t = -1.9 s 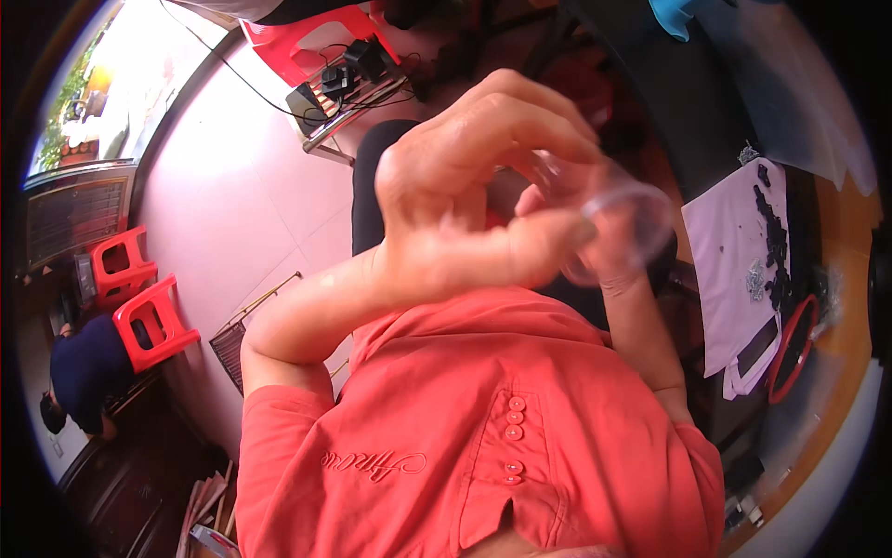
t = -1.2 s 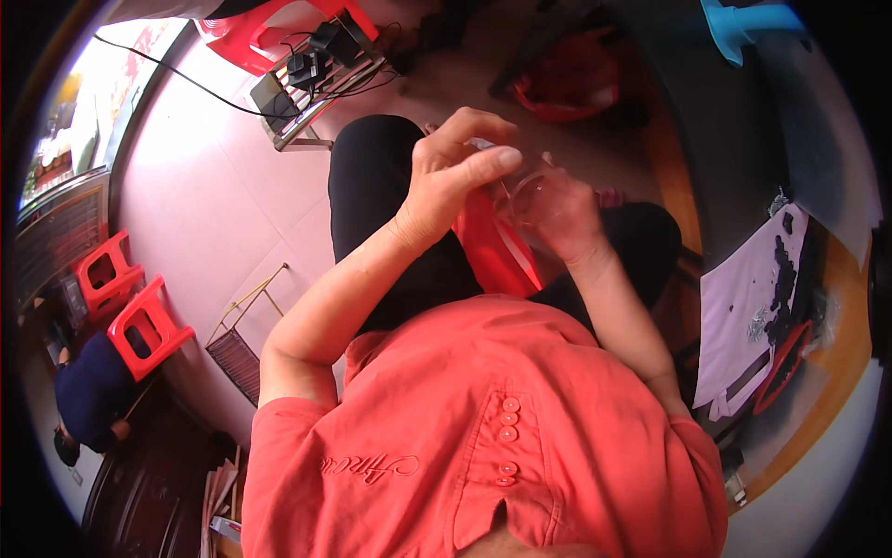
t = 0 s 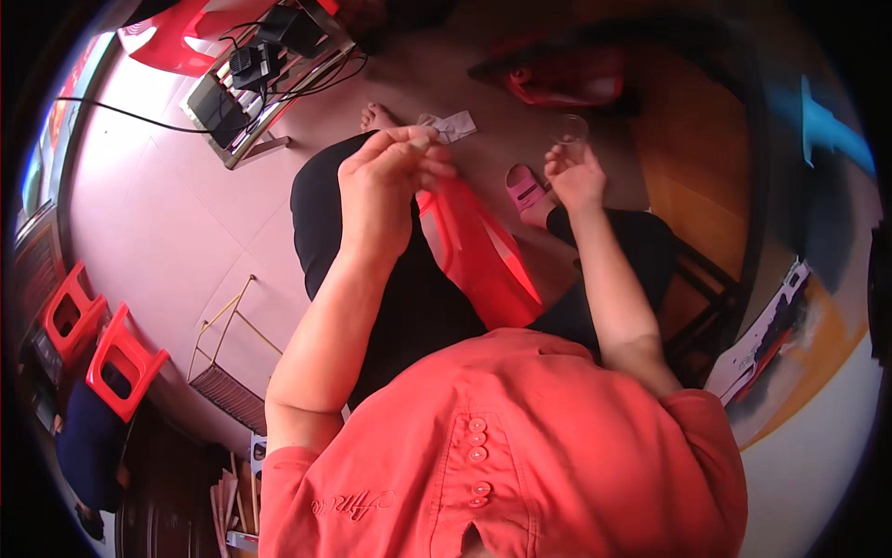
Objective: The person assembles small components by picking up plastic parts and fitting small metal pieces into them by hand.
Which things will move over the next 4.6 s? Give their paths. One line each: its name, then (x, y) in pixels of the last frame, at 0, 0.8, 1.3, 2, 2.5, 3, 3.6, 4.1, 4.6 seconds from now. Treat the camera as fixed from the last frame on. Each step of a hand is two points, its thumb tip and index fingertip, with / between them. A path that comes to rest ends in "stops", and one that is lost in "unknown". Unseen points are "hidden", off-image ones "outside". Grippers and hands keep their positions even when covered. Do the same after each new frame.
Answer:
left hand: (406, 144)/(425, 138) (451, 179)/(464, 168) (454, 177)/(468, 168) (410, 125)/(431, 127) (495, 165)/(499, 157) (757, 308)/(766, 308) (744, 288)/(755, 290) (747, 282)/(757, 281) (748, 278)/(758, 274)
right hand: (585, 143)/(560, 139) (632, 106)/(635, 109) (612, 128)/(614, 130) (463, 163)/(475, 145) (570, 414)/(572, 391) (720, 376)/(726, 380) (715, 377)/(718, 376) (765, 311)/(766, 306) (760, 287)/(765, 284)

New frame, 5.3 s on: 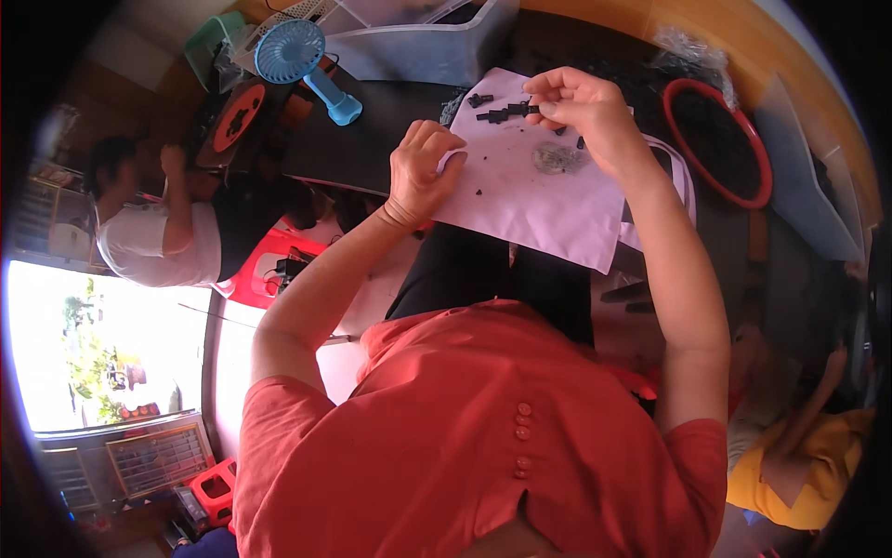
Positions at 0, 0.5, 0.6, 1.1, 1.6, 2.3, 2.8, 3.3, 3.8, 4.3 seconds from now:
small black plastic part: (532, 109) (511, 103) (509, 105) (479, 134) (487, 137) (504, 136) (504, 140) stops
left hand: (465, 157)/(462, 143) (510, 117)/(509, 115) (508, 115)/(507, 116) (475, 137)/(481, 130) (489, 146)/(492, 136) (507, 145)/(508, 138) (498, 142)/(494, 140) (504, 149)/(505, 142) stops
right hand: (545, 105)/(529, 92) (529, 115)/(522, 97) (523, 123)/(517, 105) (531, 124)/(523, 123) (528, 121)/(522, 118) (520, 135)/(508, 127) (496, 147)/(471, 122) (640, 102)/(633, 94) (634, 111)/(627, 104) (633, 113)/(624, 104)

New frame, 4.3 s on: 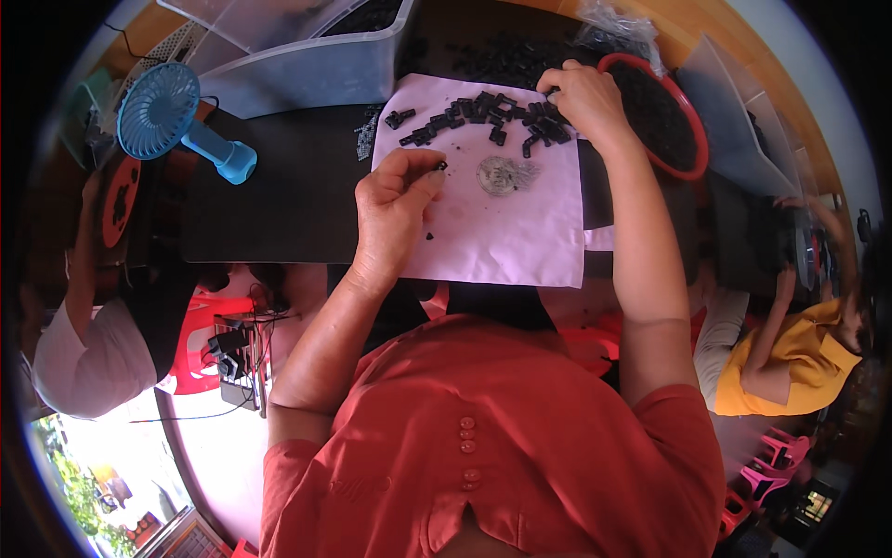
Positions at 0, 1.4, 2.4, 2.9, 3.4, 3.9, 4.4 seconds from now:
small black plastic part: (440, 166) (436, 148) (435, 157) (435, 150) (435, 158) (436, 155) (440, 166)
left hand: (440, 176)/(442, 162) (435, 162)/(436, 155) (432, 165)/(433, 158) (428, 161)/(435, 149) (436, 169)/(436, 159) (428, 160)/(429, 154) (433, 168)/(439, 168)
right hand: (560, 96)/(548, 88) (446, 146)/(439, 134) (445, 155)/(436, 147) (449, 147)/(440, 138) (453, 153)/(440, 148) (443, 164)/(429, 145) (441, 173)/(437, 155)

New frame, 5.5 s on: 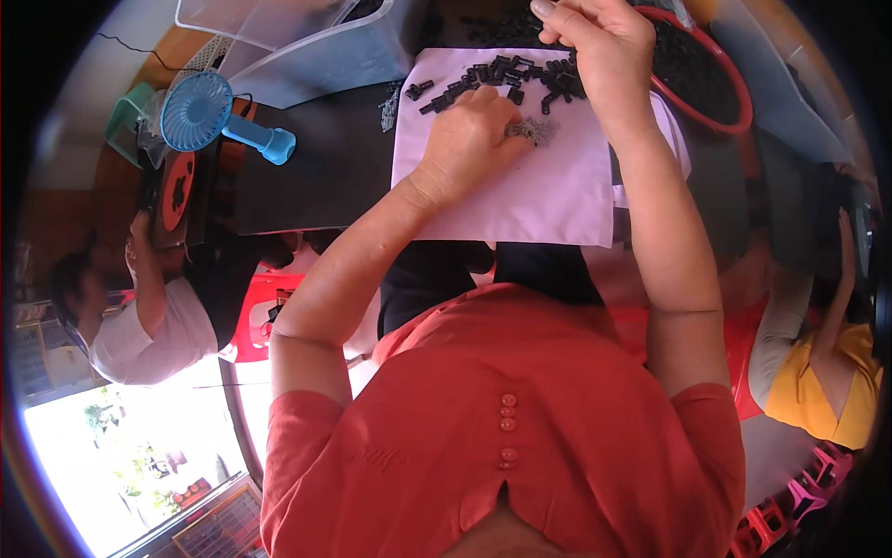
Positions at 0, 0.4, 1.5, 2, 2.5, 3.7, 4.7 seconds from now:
small black plastic part: hidden hidden hidden hidden hidden (457, 95) (461, 169)
left hand: (516, 133)/(512, 120) (473, 131)/(478, 120) (395, 108)/(390, 100) (394, 127)/(390, 106) (420, 99)/(418, 86) (445, 92)/(442, 82) (457, 182)/(456, 169)
right hand: (540, 4)/outside (513, 28)/(515, 18) (490, 94)/(482, 88) (489, 95)/(482, 89) (484, 94)/(484, 83) (471, 105)/(460, 82) (396, 114)/(385, 113)

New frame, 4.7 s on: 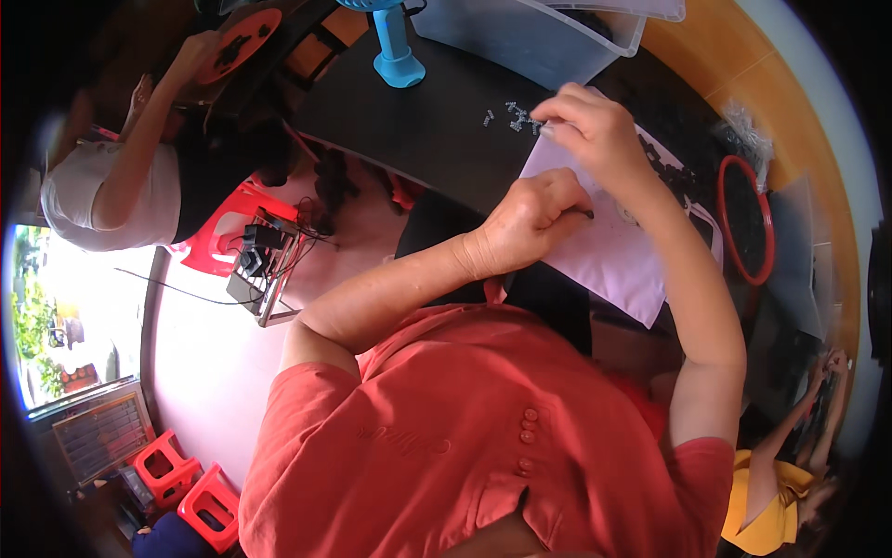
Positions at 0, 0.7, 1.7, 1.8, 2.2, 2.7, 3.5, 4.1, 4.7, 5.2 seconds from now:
small black plastic part: (587, 213) (572, 202) (590, 175) (589, 175) (590, 184) (592, 185) (599, 179) (597, 175) (594, 176) (592, 166)
left hand: (577, 221)/(583, 210) (572, 214)/(569, 204) (586, 180)/(585, 175) (587, 184)/(586, 178) (587, 193)/(589, 185) (589, 194)/(591, 186) (589, 189)/(590, 181) (591, 186)/(591, 176) (588, 182)/(586, 178) (585, 172)/(585, 171)
right hand: (552, 128)/(544, 119) (506, 113)/(505, 109) (613, 194)/(611, 178) (644, 175)/(640, 161) (665, 156)/(659, 151) (655, 169)/(654, 161) (607, 183)/(615, 182) (612, 177)/(606, 163) (615, 179)/(604, 163) (595, 188)/(600, 160)

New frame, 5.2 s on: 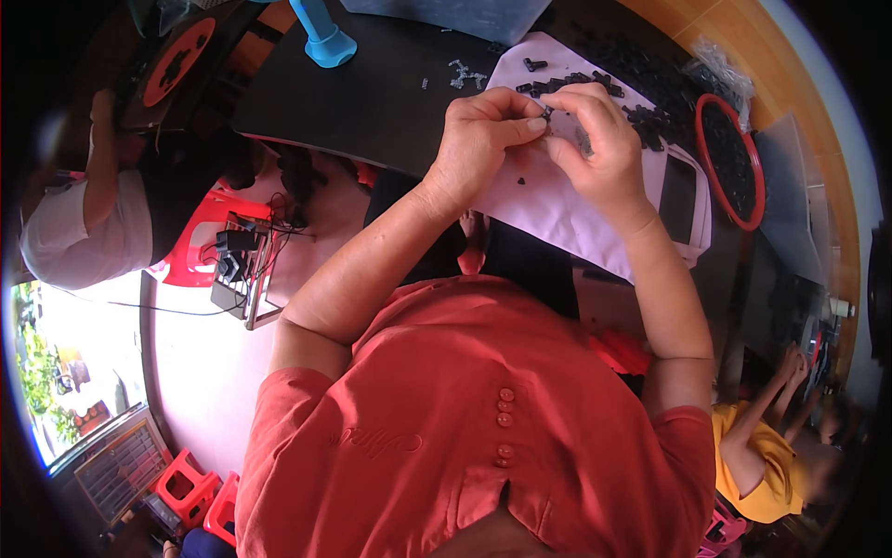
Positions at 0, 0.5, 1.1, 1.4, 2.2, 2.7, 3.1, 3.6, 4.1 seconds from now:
small black plastic part: hidden hidden hidden hidden hidden hidden (608, 112) (597, 123) (456, 98)
left hand: (538, 121)/(539, 120) (541, 124)/(542, 131) outside (609, 66)/(615, 60) (587, 114)/(598, 109) (590, 112)/(595, 105) (597, 106)/(596, 114) (585, 120)/(583, 119) (451, 102)/(450, 96)
right hand: (552, 136)/(551, 104) (547, 131)/(551, 112) (707, 93)/(718, 80) (722, 98)/(717, 85) (685, 99)/(684, 89) (658, 101)/(659, 95) (629, 122)/(622, 103) (603, 132)/(605, 120) (501, 92)/(496, 78)

